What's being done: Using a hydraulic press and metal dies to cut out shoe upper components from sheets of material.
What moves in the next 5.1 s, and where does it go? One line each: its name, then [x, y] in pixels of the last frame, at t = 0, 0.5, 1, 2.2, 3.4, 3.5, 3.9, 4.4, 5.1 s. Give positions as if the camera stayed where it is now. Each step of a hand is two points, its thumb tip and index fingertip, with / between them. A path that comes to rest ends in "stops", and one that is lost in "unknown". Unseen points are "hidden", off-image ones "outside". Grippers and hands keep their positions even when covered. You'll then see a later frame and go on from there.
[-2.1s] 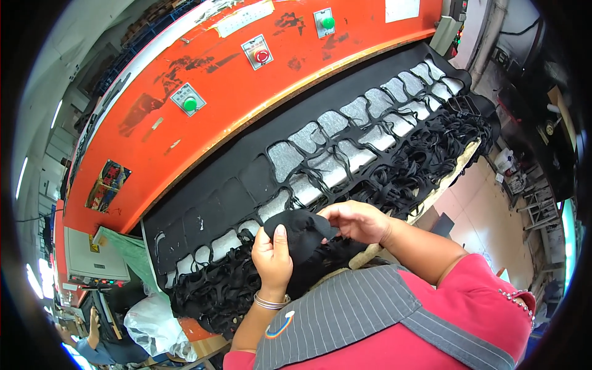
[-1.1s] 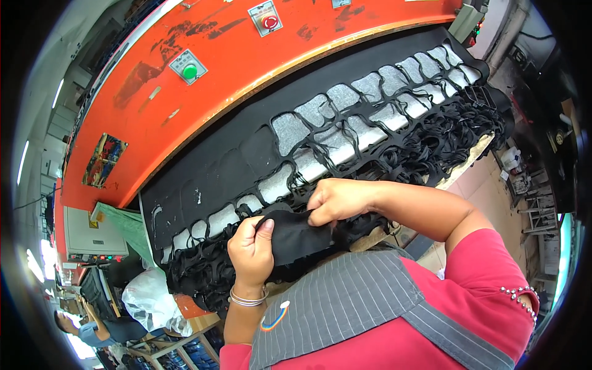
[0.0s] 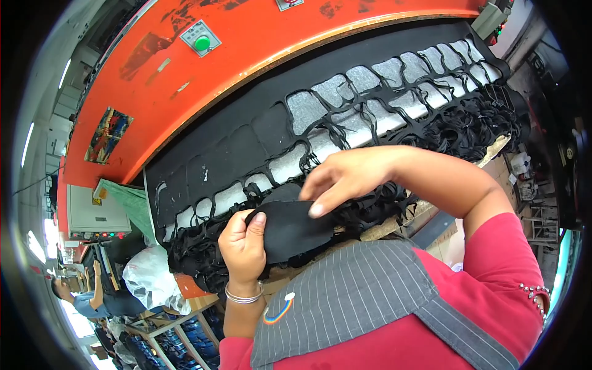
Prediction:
stack of black cut fabric pieces: [291, 229] [281, 232] [272, 236] [272, 208] [291, 226] [292, 225] [297, 231] [298, 239] [299, 229]
left hand: [259, 214]/[263, 213] [249, 223]/[251, 220] [239, 227]/[244, 226] [274, 236]/[279, 228] [283, 257]/[287, 245] [250, 264]/[273, 240] [263, 234]/[274, 234] [259, 226]/[273, 247] [267, 220]/[273, 218]
right hand: [315, 211]/[315, 209] [331, 216]/[333, 222] [311, 218]/[316, 224] [275, 236]/[266, 225] [293, 214]/[285, 220] [296, 221]/[288, 224] [300, 225]/[293, 229] [296, 220]/[315, 233] [312, 194]/[315, 194]

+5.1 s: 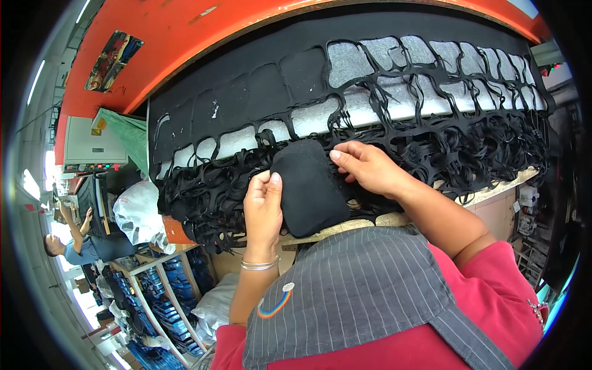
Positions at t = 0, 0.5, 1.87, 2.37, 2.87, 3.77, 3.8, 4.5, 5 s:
stack of black cut fabric pieces: [309, 192] [310, 191] [267, 104] [285, 93] [229, 160] [262, 98] [260, 107] [179, 142] [199, 127]
black die-cut fabric piece: [266, 92] [266, 92] hidden hidden [259, 89] [259, 67] [259, 67] hidden hidden
black die-cut fabric piece: [233, 104] [233, 104] [233, 104] [233, 104] [233, 104] hidden hidden [227, 102] [205, 102]
left hand: [274, 175]/[281, 173] [287, 179]/[281, 166] [270, 91]/[274, 88] [286, 82]/[289, 79] [210, 155]/[218, 145] [262, 117]/[253, 84] [263, 121]/[253, 88] [169, 142]/[179, 132] [199, 125]/[203, 120]
right hand: [333, 155]/[334, 156] [311, 192]/[318, 167] [307, 32]/[314, 53] [319, 26]/[309, 46] [269, 57]/[292, 46] [275, 59]/[266, 64] [280, 54]/[272, 61] [230, 77]/[242, 92] [228, 77]/[235, 99]

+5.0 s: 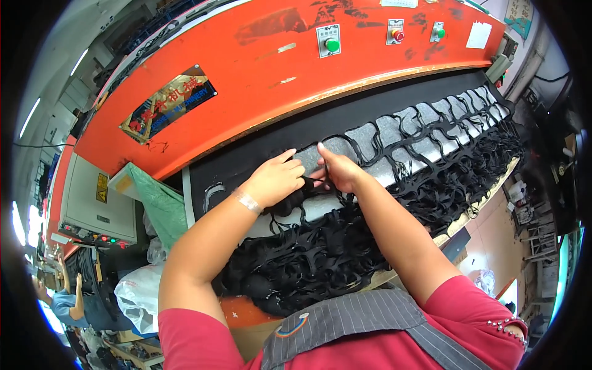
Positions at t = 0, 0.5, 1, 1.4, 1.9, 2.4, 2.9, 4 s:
stack of black cut fabric pieces: [289, 192] [245, 240] [280, 189] [305, 197] [226, 247] [226, 232] [228, 226] [223, 216]
black die-cut fabric piece: [251, 191] [251, 191] [251, 191] [251, 191] [247, 201] [243, 193] [206, 206] hidden
black die-cut fabric piece: [223, 207] [223, 207] [223, 207] [223, 207] [223, 207] hidden hidden [222, 190]
left hand: [291, 189]/[292, 185] [244, 242]/[223, 207] [279, 196]/[274, 170] [300, 219]/[285, 186] [233, 259]/[210, 232] [212, 238]/[222, 218] [223, 240]/[231, 224] [220, 210]/[219, 204]
right hand: [319, 143]/[315, 166] [275, 166]/[291, 168] [293, 166]/[287, 170] [299, 157]/[295, 167] [253, 183]/[262, 186] [246, 164]/[240, 178] [258, 174]/[258, 188] [234, 180]/[238, 193]

